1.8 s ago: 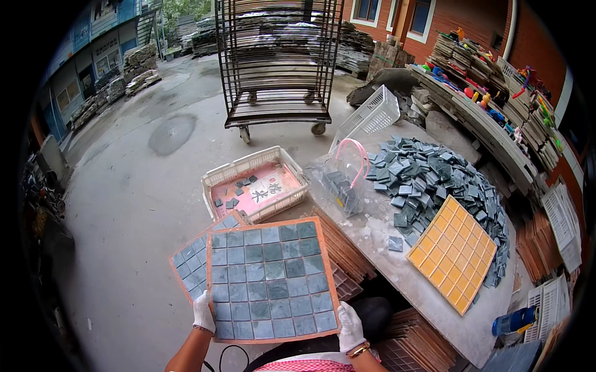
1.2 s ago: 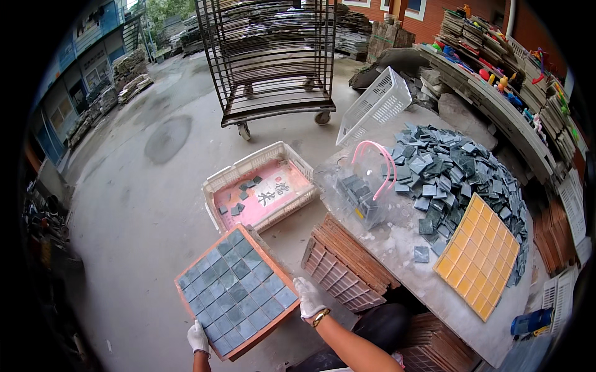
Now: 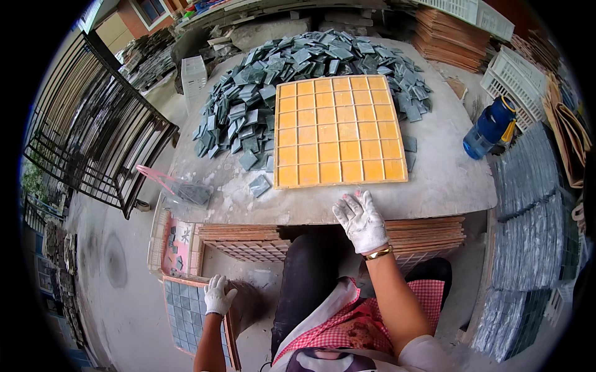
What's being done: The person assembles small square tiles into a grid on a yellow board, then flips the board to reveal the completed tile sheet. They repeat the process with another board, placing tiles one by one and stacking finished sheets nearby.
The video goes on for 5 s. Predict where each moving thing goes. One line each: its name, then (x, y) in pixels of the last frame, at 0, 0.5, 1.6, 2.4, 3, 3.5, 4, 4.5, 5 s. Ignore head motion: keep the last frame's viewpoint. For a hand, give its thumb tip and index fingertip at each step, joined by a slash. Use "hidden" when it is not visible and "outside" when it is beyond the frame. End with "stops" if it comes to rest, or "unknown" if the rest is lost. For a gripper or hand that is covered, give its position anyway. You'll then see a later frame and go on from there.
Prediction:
yellow grid board: (337, 130) (333, 124) (344, 226) (342, 238) stops
left hand: (236, 292)/(223, 277) (266, 274)/(266, 264) (293, 186)/(280, 164) (309, 115)/(301, 107) (331, 172)/(327, 154) (305, 216)/(296, 194) (273, 129)/(255, 124) (287, 137)/(270, 127) (304, 136)/(296, 127)
right hand: (369, 192)/(355, 193) (377, 158)/(368, 155) (392, 298)/(374, 289) (321, 110)/(332, 96) (342, 168)/(348, 152) (347, 229)/(346, 197) (302, 125)/(315, 102) (314, 124)/(323, 107) (302, 130)/(315, 117)

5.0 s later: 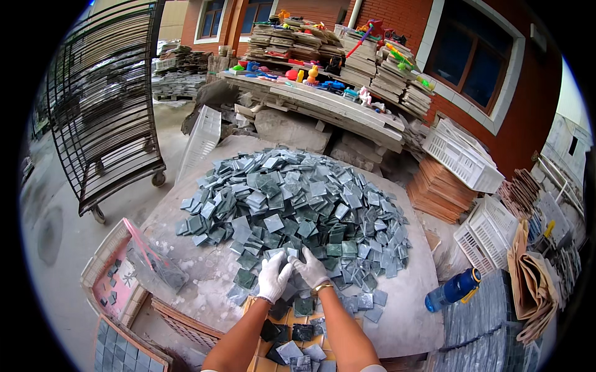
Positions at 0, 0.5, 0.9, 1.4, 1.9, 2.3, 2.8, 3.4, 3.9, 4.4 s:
left hand: (290, 265)/(285, 253) (312, 331)/(309, 322) outside/(241, 355) (277, 371)/(271, 349) outside outside outside outside outside outside
right hand: (289, 258)/(303, 246) (298, 311)/(303, 295) outside/(306, 357) (282, 350)/(284, 331) outside outside outside outside outside outside

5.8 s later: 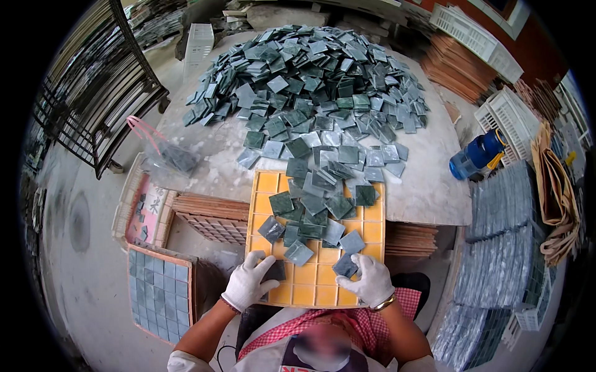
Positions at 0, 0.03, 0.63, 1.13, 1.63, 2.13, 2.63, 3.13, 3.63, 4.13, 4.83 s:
grey-green square tile: (274, 271) (274, 271) (274, 271) (271, 277) (272, 294) (282, 295) stops
grey-green square tile: (346, 266) (347, 265) (357, 245) (348, 291) (347, 297) (345, 296) (347, 295) hidden hidden hidden hidden
light grey-green square tile: (298, 253) (298, 253) (298, 253) (298, 253) (298, 253) (298, 253) (299, 256) (291, 286) (296, 297) (294, 297) (302, 297)
dark green square tile: hidden hidden hidden (356, 234) (356, 234) (356, 234) (357, 234) (340, 284) (327, 298) (324, 297) (321, 295)
left hand: (274, 283)/(272, 259) (274, 284)/(273, 260) (275, 285)/(274, 259) (273, 291)/(271, 265) (269, 309)/(273, 286) (276, 307)/(278, 285) (289, 264)/(300, 244) (288, 300)/(288, 274) (293, 312)/(291, 286) (289, 299)/(292, 297) (296, 310)/(298, 286)
right hand: (336, 282)/(352, 261) (338, 278)/(355, 258) (359, 242)/(367, 236) (348, 301)/(352, 294) (351, 308)/(349, 288) (344, 306)/(346, 289) (357, 248)/(359, 221) (339, 297)/(342, 269) (330, 310)/(329, 285) (326, 309)/(329, 283) (317, 306)/(321, 280)

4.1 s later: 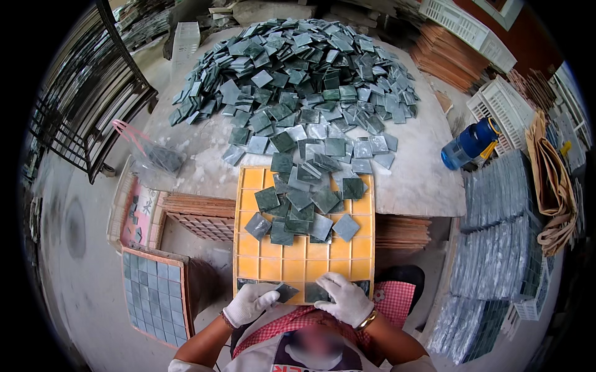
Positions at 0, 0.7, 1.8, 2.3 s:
dark green square tile: (316, 292) (313, 291) (318, 290) (328, 294)
left hand: (280, 295)/(284, 293) (288, 305)/(289, 282) (304, 311)/(314, 289) (325, 305)/(326, 277)
right hand: (318, 305)/(321, 278) (309, 302)/(312, 275) (335, 295)/(339, 281) (341, 283)/(338, 284)

